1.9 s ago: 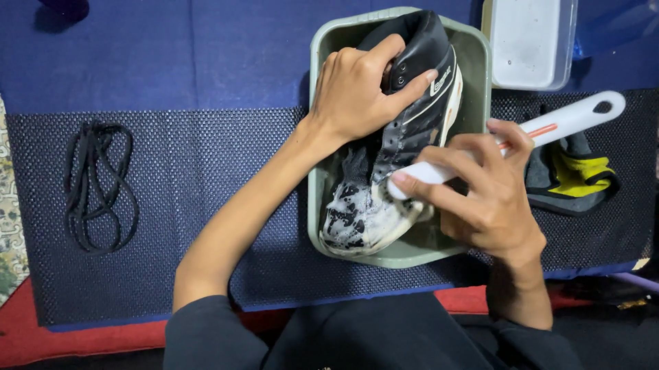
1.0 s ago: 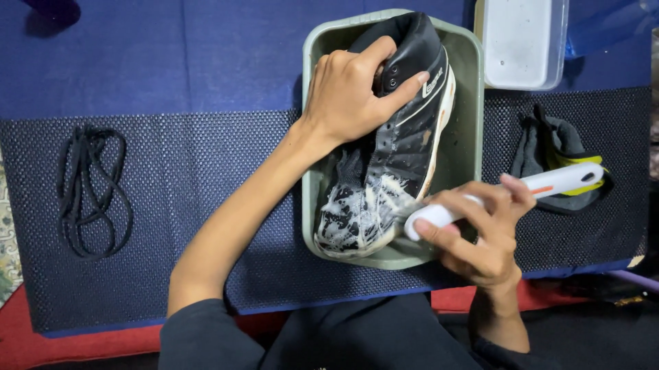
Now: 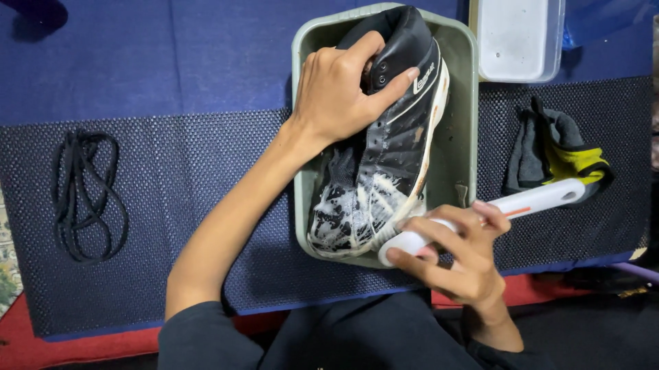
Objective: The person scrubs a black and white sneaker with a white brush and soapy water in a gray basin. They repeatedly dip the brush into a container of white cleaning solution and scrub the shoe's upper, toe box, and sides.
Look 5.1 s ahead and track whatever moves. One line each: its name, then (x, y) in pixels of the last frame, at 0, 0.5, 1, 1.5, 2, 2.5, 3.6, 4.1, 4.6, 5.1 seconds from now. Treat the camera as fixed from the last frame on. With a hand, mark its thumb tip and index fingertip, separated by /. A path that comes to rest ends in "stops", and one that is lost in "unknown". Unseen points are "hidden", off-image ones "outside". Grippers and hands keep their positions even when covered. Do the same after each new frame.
white brush with orange stripe: (483, 219) (512, 192) (497, 207) (498, 202) (494, 189) (617, 82) (564, 67) (558, 72) (560, 69) (553, 68)
right hand: (421, 239)/(421, 248) (428, 233)/(416, 231) (438, 254)/(416, 225) (437, 244)/(406, 230) (425, 255)/(407, 219) (544, 65)/(548, 37) (522, 48)/(529, 45) (522, 47)/(527, 48) (526, 43)/(530, 45) (526, 40)/(524, 46)

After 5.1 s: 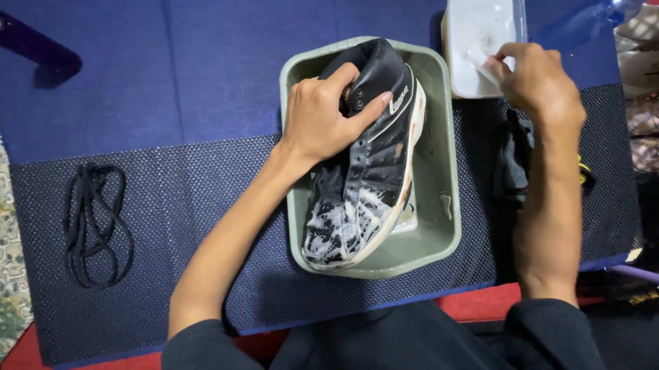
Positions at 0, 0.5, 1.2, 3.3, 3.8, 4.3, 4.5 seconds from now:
white brush with orange stripe: (520, 82) (519, 78) (521, 75) (533, 35) (560, 35) (531, 38) (639, 42)
right hand: (492, 59)/(492, 64) (487, 55)/(491, 56) (490, 56)/(493, 57) (556, 55)/(563, 52) (583, 77)/(601, 58) (541, 84)/(547, 65) (618, 46)/(615, 46)

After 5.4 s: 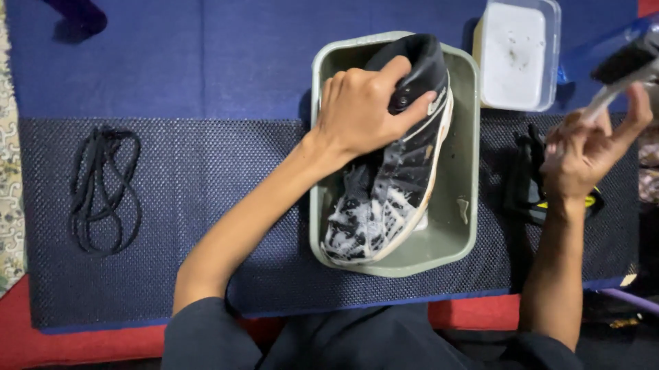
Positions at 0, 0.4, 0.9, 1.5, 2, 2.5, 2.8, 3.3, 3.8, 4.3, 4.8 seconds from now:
black and white sneaker: (390, 157) (374, 156) (372, 157) (368, 154) (368, 157) (369, 154) (366, 156) (366, 158) (366, 157) (369, 157) (370, 147)
white brush with orange stripe: (602, 98) (574, 146) (460, 181) (481, 156) (474, 175) (447, 185) (448, 165) (452, 198) (454, 264) (475, 252) (481, 227)
gray plastic basin: (394, 154) (366, 151) (364, 148) (360, 148) (368, 148) stops
left hand: (428, 95)/(405, 77) (412, 95)/(386, 92) (399, 93)/(365, 90) (382, 96)/(341, 93) (393, 94)/(353, 88) (395, 93)/(357, 89) (396, 93)/(359, 88) (392, 93)/(359, 90) (391, 96)/(358, 92) (391, 93)/(359, 92) (371, 88)/(329, 101)
right hand: (587, 115)/(629, 91) (561, 173)/(572, 127) (433, 202)/(416, 172) (421, 208)/(413, 203) (430, 240)/(403, 211) (385, 245)/(360, 237) (348, 231)/(343, 227) (356, 252)/(362, 246) (360, 296)/(359, 292) (395, 269)/(378, 299) (404, 267)/(406, 284)

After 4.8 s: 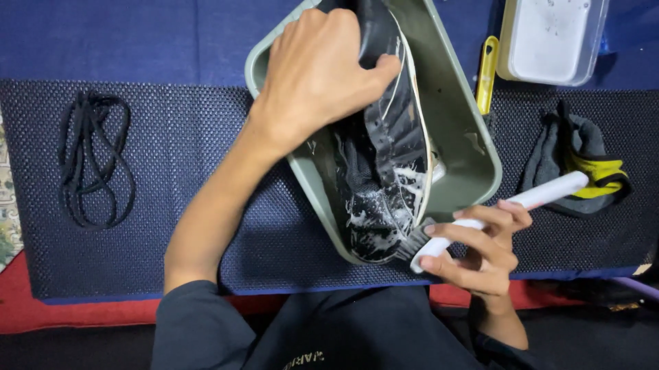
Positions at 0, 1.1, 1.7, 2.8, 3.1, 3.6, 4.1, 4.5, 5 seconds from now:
black and white sneaker: (378, 125) (374, 132) (375, 130) (373, 128) (369, 133) (368, 130) (366, 132) (367, 134) (369, 129)
white brush with orange stripe: (496, 217) (506, 183) (506, 181) (507, 159) (483, 150) (482, 111) (494, 102) (476, 103) (480, 167)
left hand: (383, 56)/(333, 70) (371, 71)/(359, 61) (367, 72)/(387, 27) (321, 59)/(382, 20) (339, 57)/(381, 24) (348, 59)/(381, 25) stops
right hand: (409, 256)/(410, 274) (430, 237)/(426, 236) (443, 225)/(420, 226) (396, 213)/(399, 209) (389, 192)/(377, 181) (369, 177)/(352, 168) (392, 157)/(356, 165) (385, 158)/(350, 165) (388, 218)/(387, 212)

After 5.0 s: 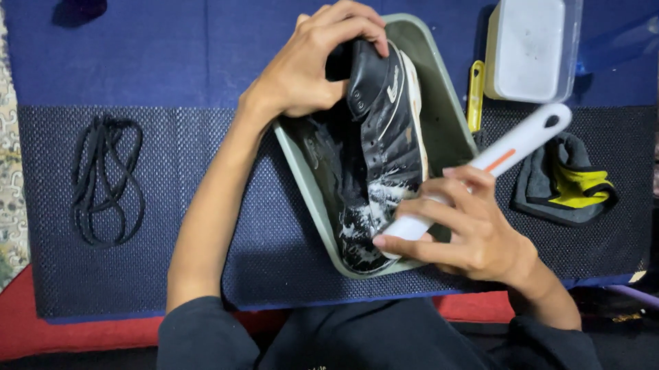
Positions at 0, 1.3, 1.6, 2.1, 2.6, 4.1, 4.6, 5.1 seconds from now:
white brush with orange stripe: (476, 178) (498, 178) (504, 177) (507, 183) (501, 196) (496, 202) (483, 217) (478, 202)
left hand: (354, 83)/(380, 56) (360, 80)/(366, 59) (361, 79)/(366, 59) (360, 81)/(368, 59) (362, 82)/(369, 59) (360, 81)/(371, 55) stops
right hand: (393, 228)/(392, 222) (445, 228)/(446, 230) (453, 242)/(429, 233) (442, 215)/(423, 200) (435, 223)/(410, 201) (440, 262)/(414, 255) (392, 262)/(415, 257) (398, 240)/(404, 236)

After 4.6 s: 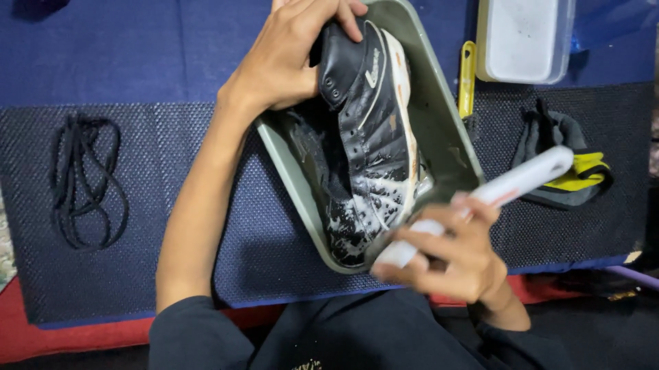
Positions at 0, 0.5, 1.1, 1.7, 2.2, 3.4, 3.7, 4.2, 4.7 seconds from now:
black and white sneaker: (358, 135) (360, 138) (358, 139) (363, 138) (363, 140) (381, 142) (393, 139) stops
white brush with orange stripe: (474, 207) (468, 192) (466, 128) (484, 198) (500, 163) (519, 220) (512, 240) (512, 234) (539, 201)
left hand: (340, 67)/(354, 39) (331, 67)/(353, 37) (341, 73)/(344, 19) (346, 64)/(337, 19) (346, 64)/(369, 42) (336, 47)/(377, 13) (370, 38)/outside (381, 39)/outside (374, 46)/outside
right hand: (381, 256)/(405, 250) (387, 234)/(392, 229) (391, 188)/(382, 189) (416, 250)/(428, 255) (435, 221)/(441, 219) (462, 270)/(444, 274) (460, 274)/(447, 285) (456, 267)/(442, 275) (429, 254)/(442, 252)

